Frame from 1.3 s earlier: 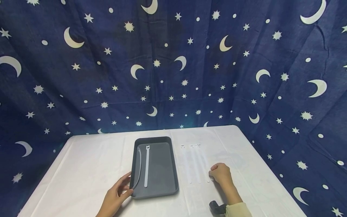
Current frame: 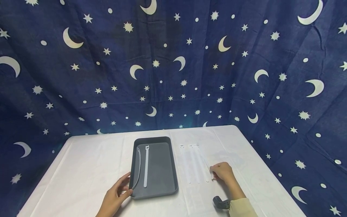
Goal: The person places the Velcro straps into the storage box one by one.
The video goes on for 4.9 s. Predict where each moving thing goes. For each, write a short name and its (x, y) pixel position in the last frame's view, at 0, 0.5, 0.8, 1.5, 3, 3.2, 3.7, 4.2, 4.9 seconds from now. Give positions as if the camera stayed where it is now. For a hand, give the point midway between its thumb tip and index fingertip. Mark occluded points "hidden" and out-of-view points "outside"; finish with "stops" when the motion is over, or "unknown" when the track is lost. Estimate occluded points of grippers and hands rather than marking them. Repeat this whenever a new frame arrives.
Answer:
white Velcro strap: (205, 162) (205, 161) (206, 160) (209, 160) (202, 156) (198, 156) (184, 155) (171, 156) (159, 159)
right hand: (214, 173) (214, 172) (215, 172) (215, 171) (204, 168) (200, 167) (187, 166) (174, 168) (160, 171)

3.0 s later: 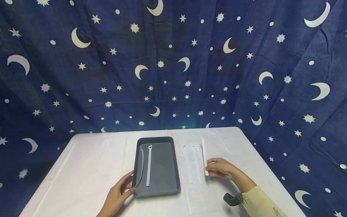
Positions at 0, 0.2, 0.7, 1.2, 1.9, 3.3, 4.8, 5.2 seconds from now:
white Velcro strap: (205, 157) (201, 156) (187, 155) (174, 156) (162, 158) (156, 162) stops
right hand: (207, 168) (203, 168) (190, 166) (177, 168) (163, 171) (157, 174) (176, 161) (201, 163)

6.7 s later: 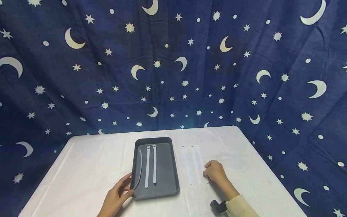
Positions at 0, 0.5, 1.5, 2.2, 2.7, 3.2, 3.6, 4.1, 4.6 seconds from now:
white Velcro strap: (202, 163) (201, 163) (203, 162) (202, 157) (195, 158) (182, 156) (175, 159) (169, 159) (165, 160)
right hand: (207, 173) (207, 173) (207, 170) (206, 165) (199, 166) (186, 164) (178, 167) (171, 166) (166, 167)

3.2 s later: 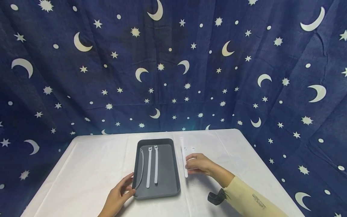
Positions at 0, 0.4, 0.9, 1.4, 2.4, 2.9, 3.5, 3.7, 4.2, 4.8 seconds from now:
white Velcro strap: (184, 157) (177, 160) (171, 160) (166, 160) (157, 164) stops
right hand: (187, 165) (180, 168) (173, 167) (167, 167) (161, 175) (160, 176) (160, 173) (168, 166) (198, 167) (200, 173)

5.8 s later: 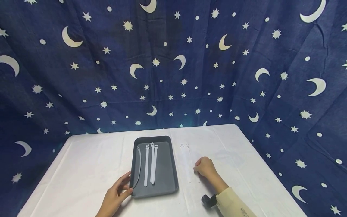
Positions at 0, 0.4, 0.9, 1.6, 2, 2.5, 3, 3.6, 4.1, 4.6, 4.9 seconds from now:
white Velcro strap: (192, 162) (193, 161) (195, 157) (179, 155) (171, 157) (163, 160) (160, 159) (158, 162) (156, 164) stops
right hand: (198, 170) (198, 169) (197, 164) (182, 162) (173, 165) (164, 166) (162, 168) (159, 171) (157, 172) (172, 159) (188, 164)

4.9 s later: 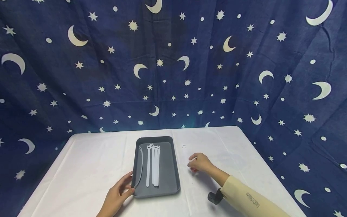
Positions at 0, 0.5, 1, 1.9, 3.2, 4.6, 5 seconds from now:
white Velcro strap: (188, 163) (188, 164) (187, 164) (188, 163) (181, 153) (165, 159) (163, 160)
right hand: (190, 165) (192, 172) (190, 174) (191, 172) (185, 163) (168, 168) (165, 171)

